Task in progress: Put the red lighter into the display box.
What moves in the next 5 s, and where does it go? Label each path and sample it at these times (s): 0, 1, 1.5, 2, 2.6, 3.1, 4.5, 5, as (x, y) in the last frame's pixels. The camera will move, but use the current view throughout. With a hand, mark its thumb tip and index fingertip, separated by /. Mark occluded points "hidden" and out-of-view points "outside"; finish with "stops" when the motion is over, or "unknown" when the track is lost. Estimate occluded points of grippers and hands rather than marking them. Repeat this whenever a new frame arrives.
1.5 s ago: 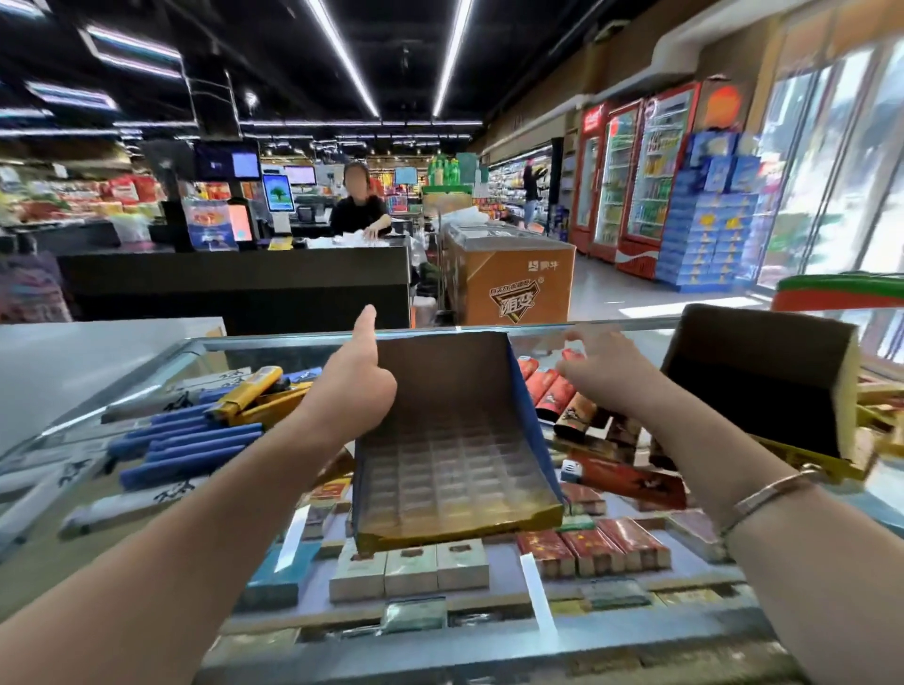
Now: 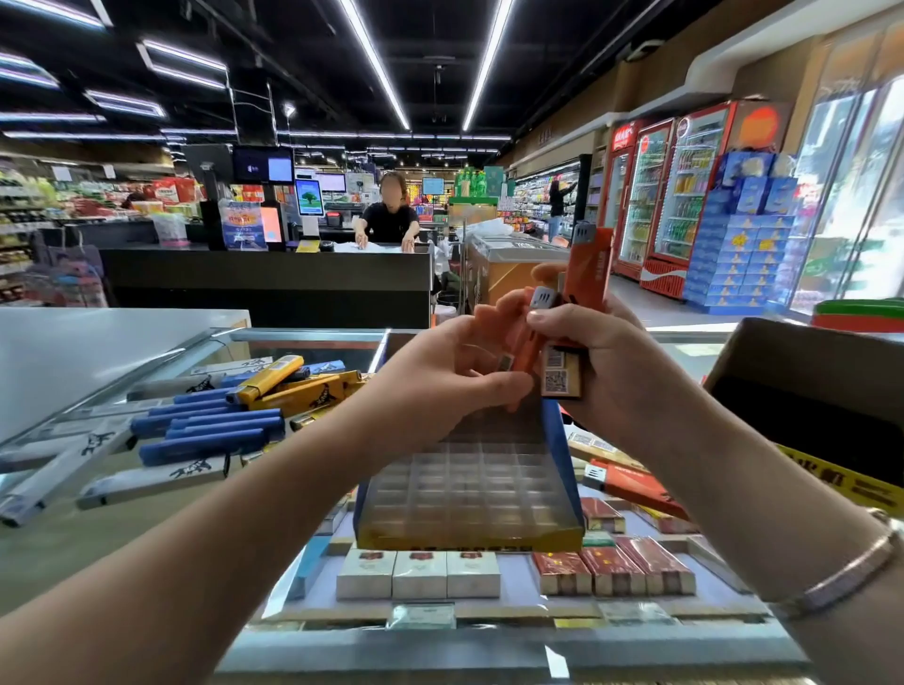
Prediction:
blue and yellow cardboard display box: (466, 459) (465, 449) (463, 445) (462, 445) (459, 447) (457, 445) (484, 457) (491, 450)
red lighter: (528, 349) (408, 326) (410, 371) (401, 388) (396, 376) (399, 377) (416, 386) (416, 386)
brown lighter: (561, 364) hidden hidden hidden hidden hidden (476, 399) (450, 378)
red lighter: (588, 271) (542, 331) (541, 331) (539, 331) (538, 333) (536, 332) (506, 307) (572, 297)
left hand: (533, 382)/(527, 341) (430, 342)/(424, 303) (411, 356)/(426, 330) (434, 357)/(434, 342) (431, 346)/(402, 344) (426, 351)/(408, 327) (470, 358)/(478, 350) (481, 351)/(451, 352)
right hand: (523, 323)/(519, 271) (525, 367)/(523, 337) (523, 368)/(522, 333) (523, 369)/(518, 333) (518, 368)/(518, 331) (517, 372)/(514, 329) (480, 391)/(466, 340) (536, 302)/(536, 315)

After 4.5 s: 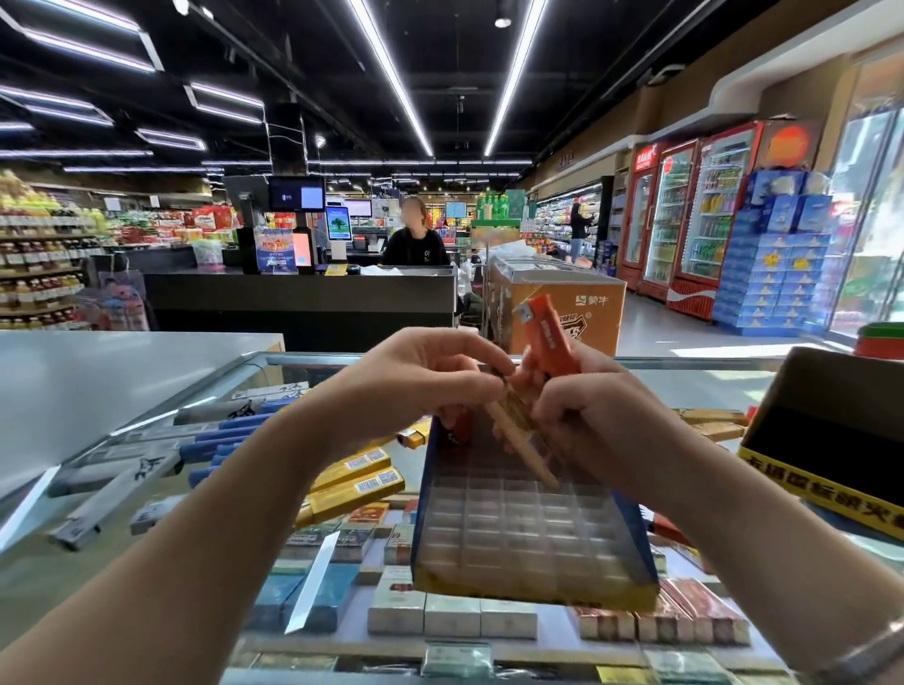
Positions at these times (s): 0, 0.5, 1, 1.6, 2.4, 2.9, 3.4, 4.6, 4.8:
blue and yellow cardboard display box: (531, 494) (532, 485) (518, 484) (512, 482) (525, 495) (525, 488) (522, 487) (510, 483) (512, 480)
brown lighter: (521, 434) (492, 410) (483, 411) stops
red lighter: (548, 339) (611, 327) (601, 331) (593, 334) (522, 368) (455, 405) (460, 413) (449, 413) (447, 407)
left hand: (514, 391)/(521, 383) (523, 384)/(490, 383) (509, 370)/(488, 360) (473, 381)/(492, 353) (501, 341)/(512, 320) (461, 361)/(471, 346) (477, 375)/(487, 372) (460, 379)/(483, 387) (459, 386)/(486, 356)
right hand: (523, 424)/(507, 371) (574, 332)/(575, 345) (565, 339)/(571, 353) (559, 341)/(560, 352) (491, 380)/(491, 401) (545, 390)/(543, 366) (554, 395)/(544, 368) (571, 406)/(537, 375) (571, 405)/(538, 372)

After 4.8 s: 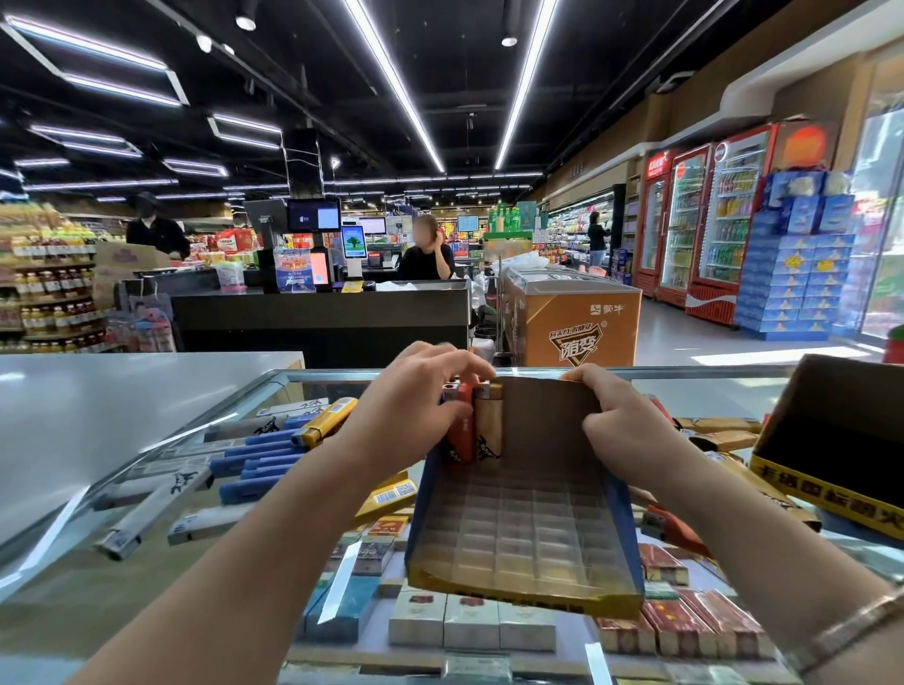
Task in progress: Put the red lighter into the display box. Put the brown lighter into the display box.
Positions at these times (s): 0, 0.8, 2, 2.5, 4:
blue and yellow cardboard display box: (525, 491) (537, 481) (535, 478) (539, 478) (544, 479)
left hand: (472, 400)/(497, 371) (472, 406)/(481, 364) (469, 400)/(473, 355) (469, 400)/(475, 355) (504, 371)/(498, 339)
right hand: (582, 417)/(548, 385) (636, 433)/(687, 438) (593, 435)/(641, 413) (583, 430)/(629, 417) (571, 390)/(549, 324)

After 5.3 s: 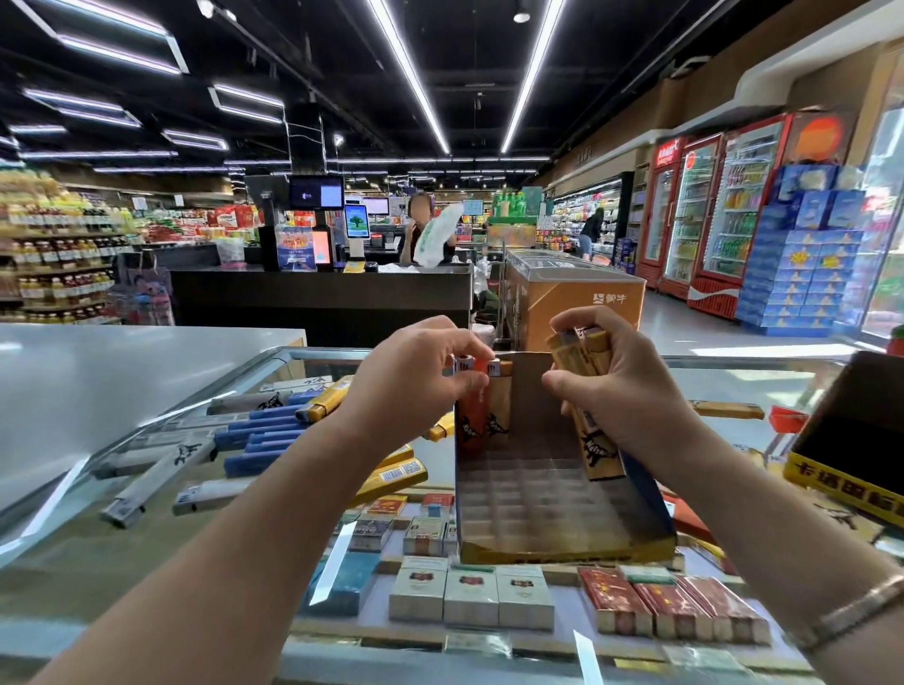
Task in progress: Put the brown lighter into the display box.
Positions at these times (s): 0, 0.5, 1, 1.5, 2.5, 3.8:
red lighter: (473, 401) (473, 401) (491, 419) stops
brown lighter: (576, 379) (559, 381) (557, 402) (531, 354) (508, 407) (511, 399)
brown lighter: (599, 424) (591, 431) (616, 446) (623, 400) (603, 417) (628, 381)
left hand: (493, 374)/(500, 359) (483, 399)/(507, 352) (534, 393)/(555, 341) (507, 347)/(516, 323) (509, 368)/(524, 348) (527, 381)/(533, 362)
right hand: (536, 376)/(549, 325) (519, 391)/(540, 337) (520, 406)/(530, 361) (575, 336)/(599, 327) (563, 344)/(576, 343) (580, 318)/(580, 328)

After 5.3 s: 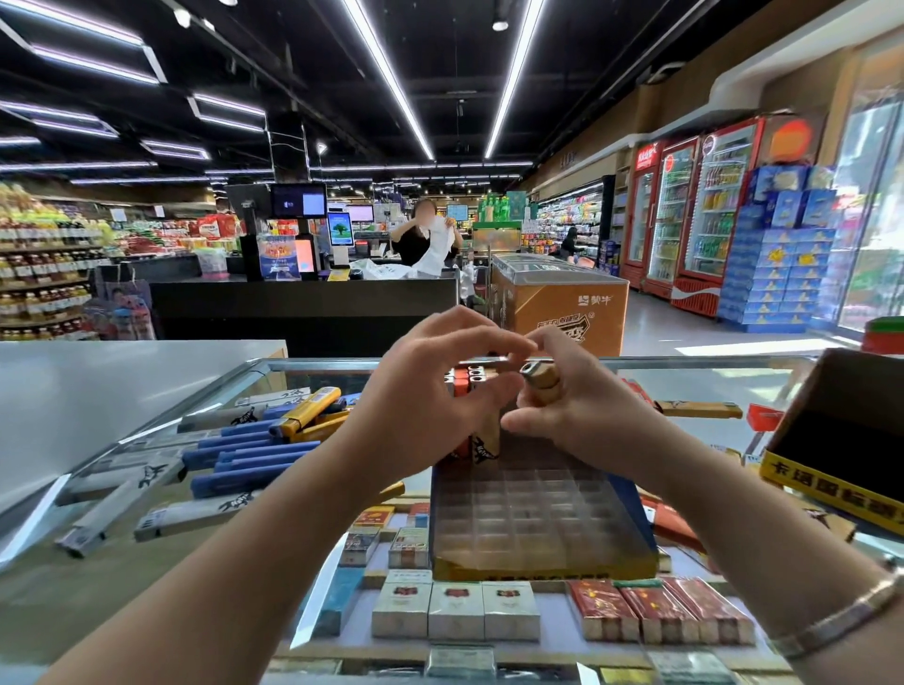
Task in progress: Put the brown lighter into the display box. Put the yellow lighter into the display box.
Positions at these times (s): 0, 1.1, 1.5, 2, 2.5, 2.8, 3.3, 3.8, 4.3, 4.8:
brown lighter: (540, 381) (498, 410) (491, 426) (486, 428) (500, 431) stops
red lighter: (671, 523) (671, 523) (671, 523) (671, 523) (671, 523) (671, 523) (671, 523) (740, 558) (791, 426) (723, 479)
left hand: (522, 382)/(538, 342) (490, 367)/(511, 348) (499, 381)/(514, 359) (492, 393)/(506, 381) (503, 442)/(497, 333) (500, 449)/(500, 348) (498, 443)/(496, 356) (501, 445)/(499, 358) (503, 443)/(500, 360) (506, 430)/(491, 347)
right hand: (496, 421)/(501, 368) (531, 393)/(545, 354) (528, 392)/(542, 351) (526, 391)/(541, 352) (592, 358)/(597, 365) (635, 495)/(631, 467) (636, 472)/(619, 467) (689, 561)/(687, 521) (739, 440)/(754, 436) (714, 493)/(718, 462)

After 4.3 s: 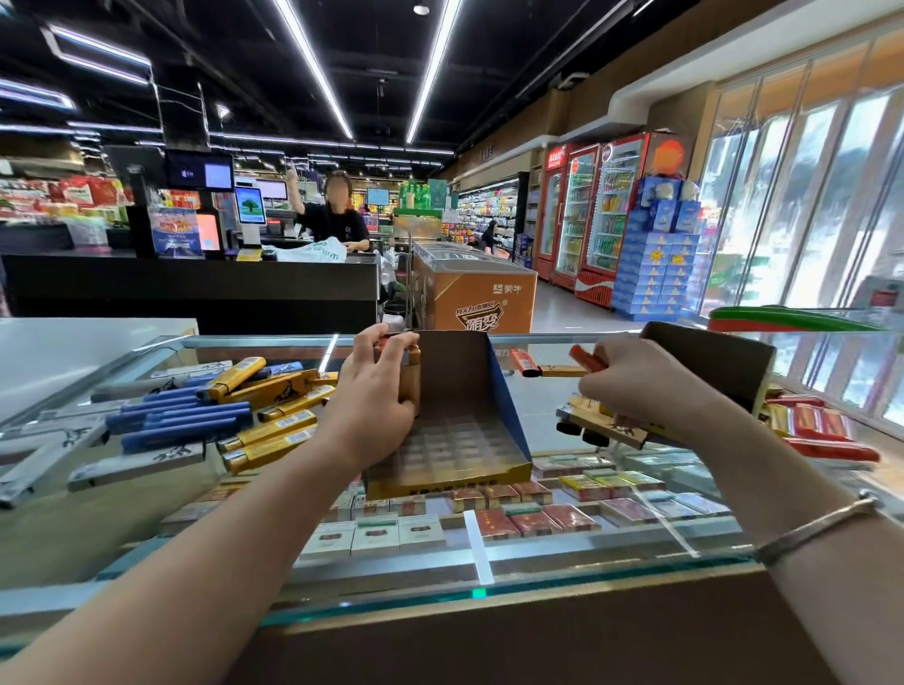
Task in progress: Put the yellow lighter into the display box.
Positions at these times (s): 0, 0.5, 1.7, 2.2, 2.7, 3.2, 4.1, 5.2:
red lighter: (593, 362) (563, 404) (486, 330) (490, 334) (489, 332) (481, 336) (377, 336) (375, 382)
brown lighter: (605, 422) hidden (404, 341) (406, 391) stops
brown lighter: hidden hidden (507, 354) (507, 357) (506, 357) (501, 360) (489, 365) (475, 365)
left hand: (413, 397)/(411, 328) (415, 385)/(403, 318) (388, 312)/(399, 291) (415, 360)/(428, 343) (415, 359)/(416, 347) (422, 366)/(423, 360) (364, 299)/(377, 291) (393, 353)/(390, 355)
right hand: (580, 383)/(589, 380) (566, 424)/(570, 402) (459, 303)/(462, 316) (464, 301)/(469, 319) (463, 302)/(468, 319) (449, 320)/(454, 327) (452, 306)/(458, 331) (461, 296)/(453, 327)

